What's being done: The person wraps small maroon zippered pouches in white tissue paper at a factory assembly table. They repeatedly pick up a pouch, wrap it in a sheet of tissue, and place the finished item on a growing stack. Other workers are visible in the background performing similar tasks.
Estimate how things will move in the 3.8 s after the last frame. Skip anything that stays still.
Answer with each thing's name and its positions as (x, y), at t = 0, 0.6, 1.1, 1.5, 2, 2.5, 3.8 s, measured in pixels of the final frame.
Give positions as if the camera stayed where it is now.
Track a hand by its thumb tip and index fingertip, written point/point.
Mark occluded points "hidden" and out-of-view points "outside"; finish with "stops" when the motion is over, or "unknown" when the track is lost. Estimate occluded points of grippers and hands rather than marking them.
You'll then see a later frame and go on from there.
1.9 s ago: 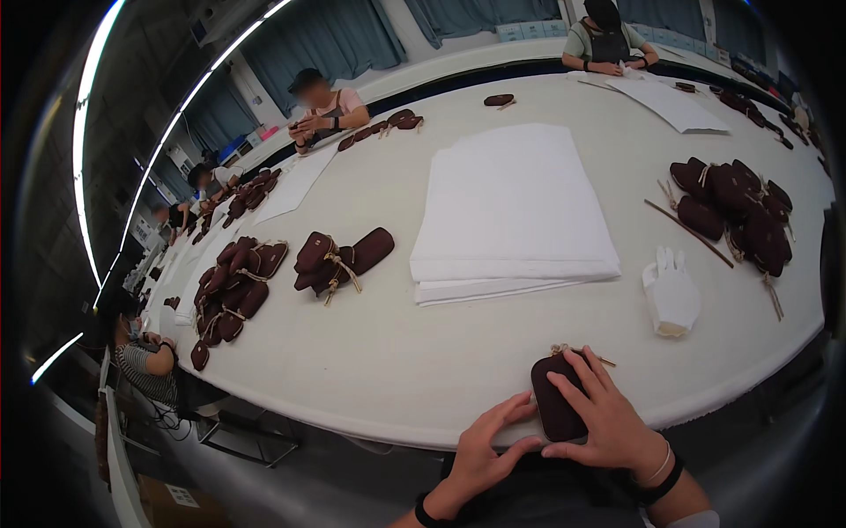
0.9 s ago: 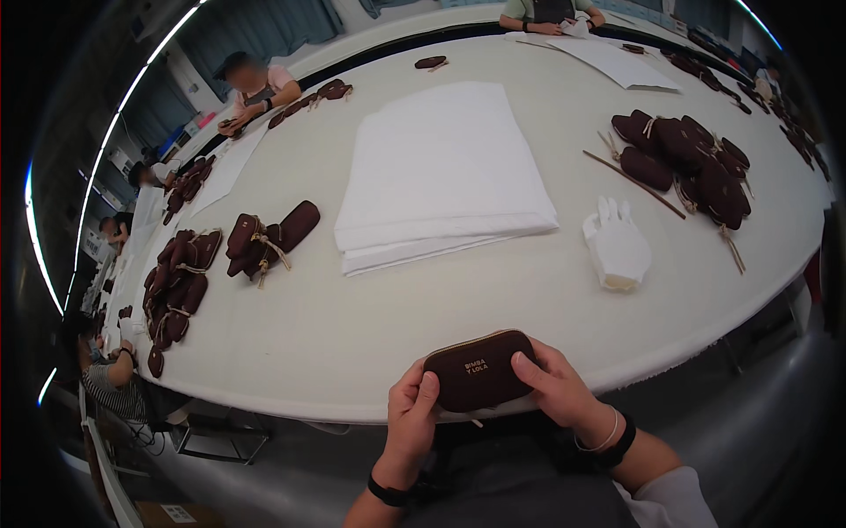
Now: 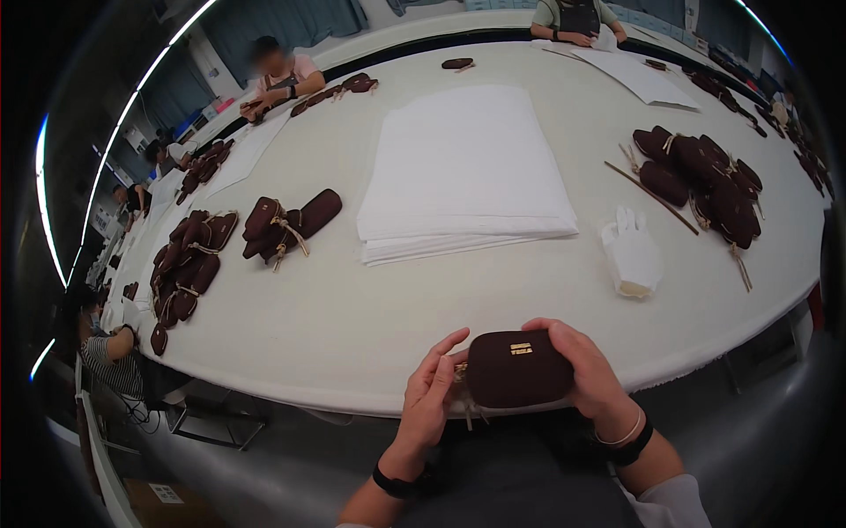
maroon zippered pouch: (520, 368) (686, 200) stops
maroon zippered pouch: (260, 218) (260, 218) (260, 218) (277, 217) (271, 222) (400, 342) (475, 373)
left hand: (446, 354)/(466, 334) (488, 394)/(498, 357) (304, 214)/(276, 189) (314, 229)/(291, 208) (276, 222)/(268, 206) (364, 336)/(388, 305) (460, 411)/(475, 359)
right hand: (568, 317)/(536, 322) (633, 328)/(627, 307) (573, 362)/(574, 353) (575, 362)/(576, 354) (569, 362)/(570, 354) (562, 373)/(560, 360) (475, 401)/(486, 388)

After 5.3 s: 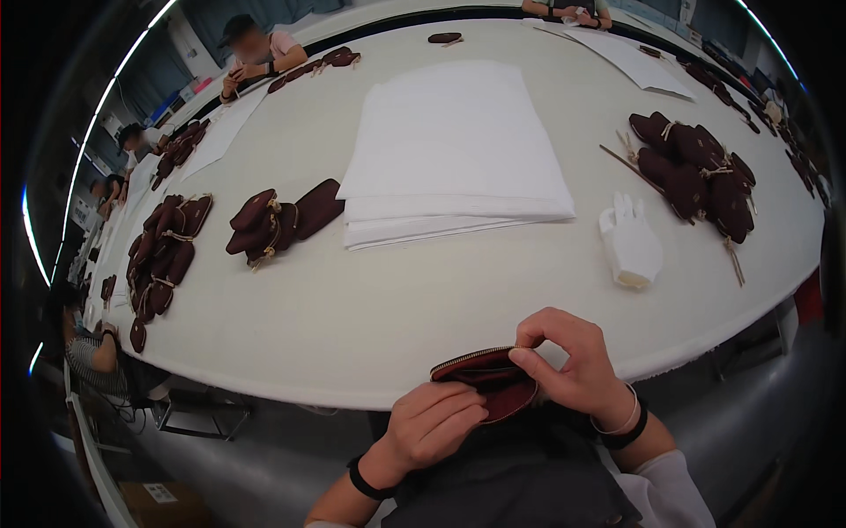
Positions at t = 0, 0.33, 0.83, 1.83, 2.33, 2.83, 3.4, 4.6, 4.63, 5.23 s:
maroon zippered pouch: (485, 383) (487, 382) (480, 373) (469, 360) (475, 361) (472, 361) (475, 359) (476, 379) (473, 383) (456, 404)
white tissue paper sheet: (453, 131) (453, 131) (453, 131) (453, 131) (436, 129) (432, 127) (433, 123) (479, 209) (474, 211) (487, 241)
left hand: (475, 412)/(485, 405) (472, 405)/(485, 388) (475, 407)/(490, 389) (474, 358)/(474, 349) (479, 359)/(476, 355) (477, 358)/(477, 351) (479, 356)/(481, 347) (478, 383)/(475, 370) (475, 386)/(471, 374) (442, 421)/(463, 409)
right hand: (518, 353)/(527, 345) (507, 377)/(509, 353) (504, 353)/(505, 340) (478, 194)/(458, 187) (465, 178)/(461, 176) (463, 196)/(444, 177) (460, 158)/(460, 160) (515, 292)/(511, 265) (513, 292)/(509, 258) (541, 305)/(519, 281)

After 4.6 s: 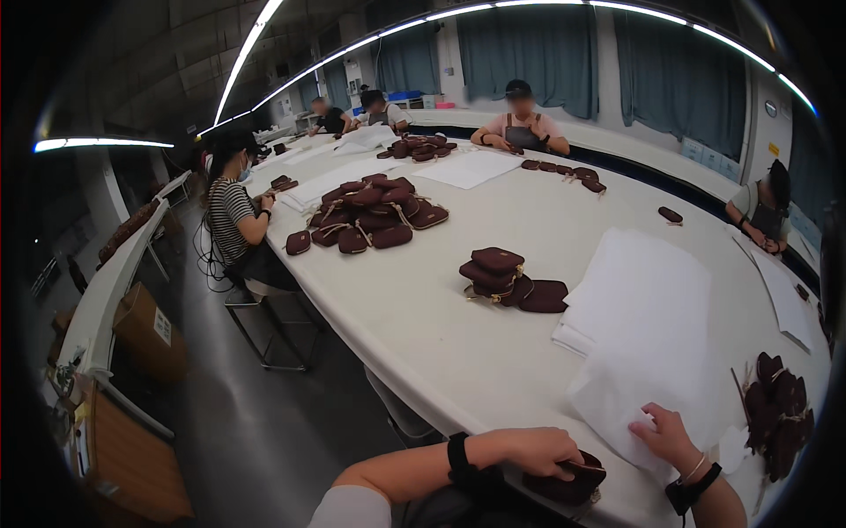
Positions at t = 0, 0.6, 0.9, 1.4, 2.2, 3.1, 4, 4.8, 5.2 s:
maroon zippered pouch: (567, 478) (550, 484) (555, 484) (556, 490) (560, 476) (558, 503) hidden outside outside
white tissue paper sheet: (641, 367) (634, 392) (636, 377) (587, 421) (589, 375) (589, 424) (632, 475) (641, 484) (619, 497)
left hand: (569, 480)/(569, 472) (531, 490)/(551, 491) (531, 489)/(557, 491) (533, 496)/(555, 496) (530, 478)/(550, 477) (553, 492)/(562, 483) outside outside outside
right hand: (627, 436)/(636, 413) (635, 455)/(636, 430) (625, 431)/(624, 409) (573, 488)/(561, 436) (582, 447)/(597, 396) (572, 497)/(570, 504) (573, 527)/(564, 523) outside outside

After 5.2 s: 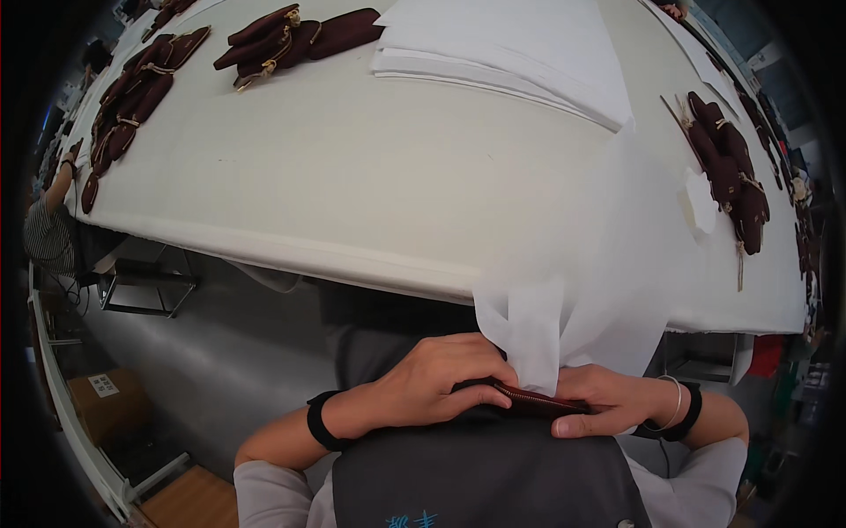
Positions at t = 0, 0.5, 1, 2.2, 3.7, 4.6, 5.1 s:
maroon zippered pouch: (526, 401) (508, 398) (516, 395) (524, 403) (506, 342) (503, 299) (456, 270)
white tissue paper sheet: (588, 290) (592, 271) (578, 250) (582, 275) (663, 332) (655, 292) (613, 262)
left hand: (507, 406)/(512, 386) (507, 392)/(511, 374) (502, 401)/(510, 377) (494, 403)/(502, 387) (522, 370)/(527, 288) (527, 327)/(482, 205) (481, 275)/(426, 177)
right hand: (551, 431)/(529, 411) (515, 413)/(558, 421) (539, 403)/(529, 328) (551, 386)/(544, 364) (506, 403)/(491, 345) (539, 398)/(484, 300) (512, 355)/(475, 296)

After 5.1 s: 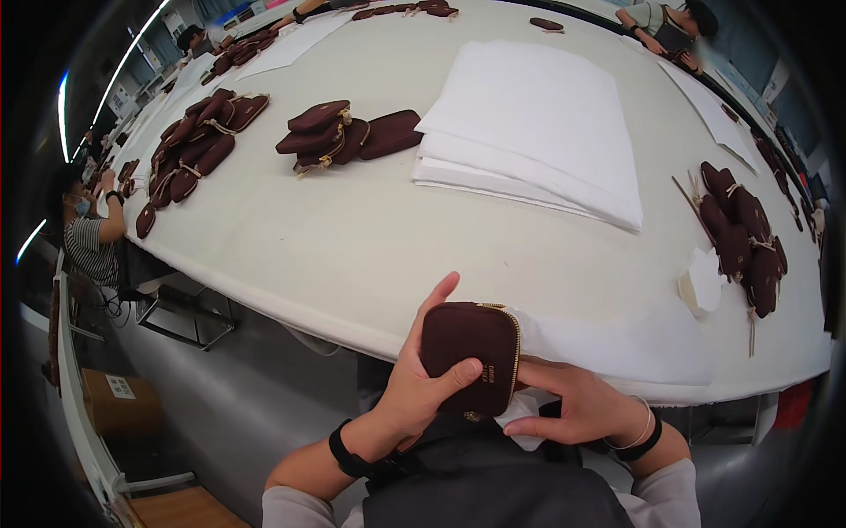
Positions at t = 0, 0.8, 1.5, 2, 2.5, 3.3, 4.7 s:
maroon zippered pouch: (471, 359) (476, 329) (484, 331) (503, 320) (487, 314) (501, 327) (450, 349)
white tissue paper sheet: (601, 354) (591, 360) (593, 357) (618, 354) (619, 351) (596, 337) (554, 271)
left hand: (487, 366)/(453, 281) (459, 321)/(449, 270) (487, 331)/(465, 273) (488, 331)/(475, 274) (472, 318)/(456, 268) (514, 358)/(475, 259) (436, 332)/(425, 270)
right hand: (510, 427)/(484, 379) (473, 389)/(458, 357) (457, 368)/(468, 321) (493, 367)/(499, 337) (505, 409)/(490, 356) (528, 326)/(501, 281) (467, 388)/(443, 320)

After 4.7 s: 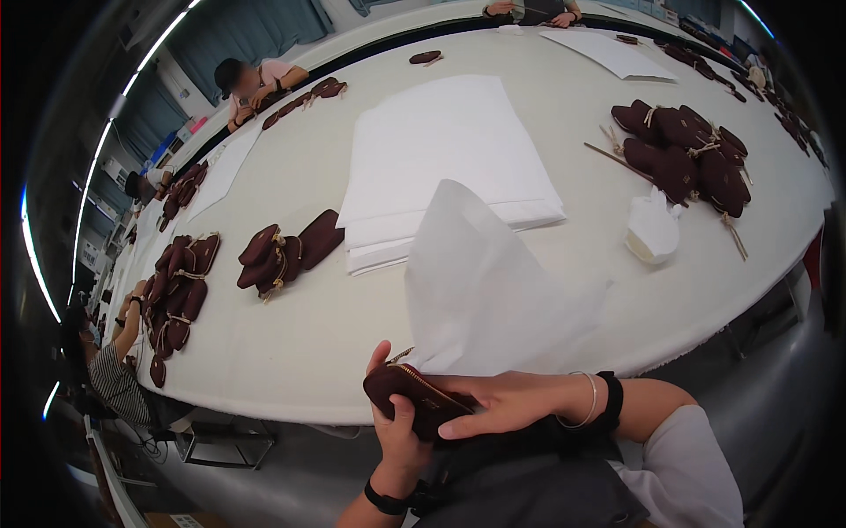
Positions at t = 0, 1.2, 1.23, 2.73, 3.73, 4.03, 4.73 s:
maroon zippered pouch: (420, 403) (411, 405) (411, 402) (436, 430) (445, 418) (442, 404) (435, 405)
white tissue paper sheet: (482, 304) (461, 392) (461, 391) (473, 429) (497, 433) stops
left hand: (398, 394)/(382, 345) (431, 436)/(406, 356) (426, 432)/(404, 355) (457, 449)/(430, 396) (468, 416)/(422, 375) (437, 410)/(425, 348) (412, 400)/(402, 342)
right hand: (442, 429)/(407, 381) (454, 445)/(438, 427) (454, 443)/(436, 423) (462, 408)/(419, 395) (447, 402)/(452, 388) (452, 377)/(440, 364) (463, 396)/(442, 369)

